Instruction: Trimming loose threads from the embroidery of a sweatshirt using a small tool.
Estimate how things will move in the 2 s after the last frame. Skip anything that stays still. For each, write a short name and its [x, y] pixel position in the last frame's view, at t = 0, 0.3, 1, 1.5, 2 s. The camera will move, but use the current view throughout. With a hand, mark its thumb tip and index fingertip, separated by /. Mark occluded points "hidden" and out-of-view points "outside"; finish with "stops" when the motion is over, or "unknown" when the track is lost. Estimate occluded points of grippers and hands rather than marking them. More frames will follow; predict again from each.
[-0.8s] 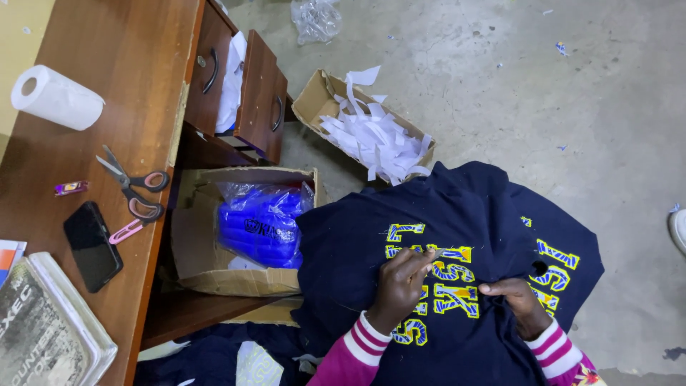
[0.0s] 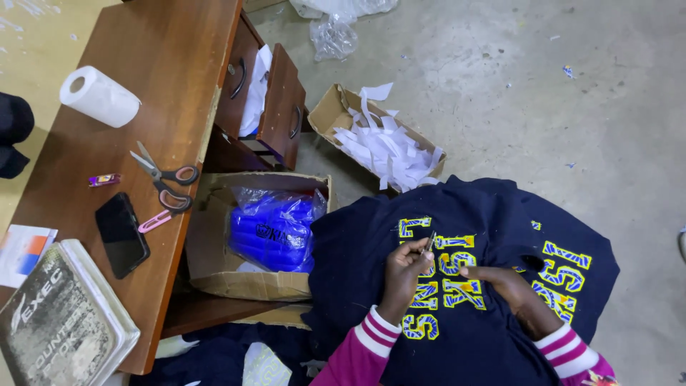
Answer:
small metal thread snips: [429, 244] [432, 262] [435, 264] [435, 259] [434, 248]
left hand: [430, 256]/[429, 241] [439, 269]/[437, 255] [440, 270]/[438, 253] [436, 267]/[438, 255] [427, 257]/[436, 243]
right hand: [468, 274]/[459, 276] [488, 279]/[467, 276] [491, 284]/[473, 282] [490, 280]/[488, 280] [485, 282]/[480, 282]

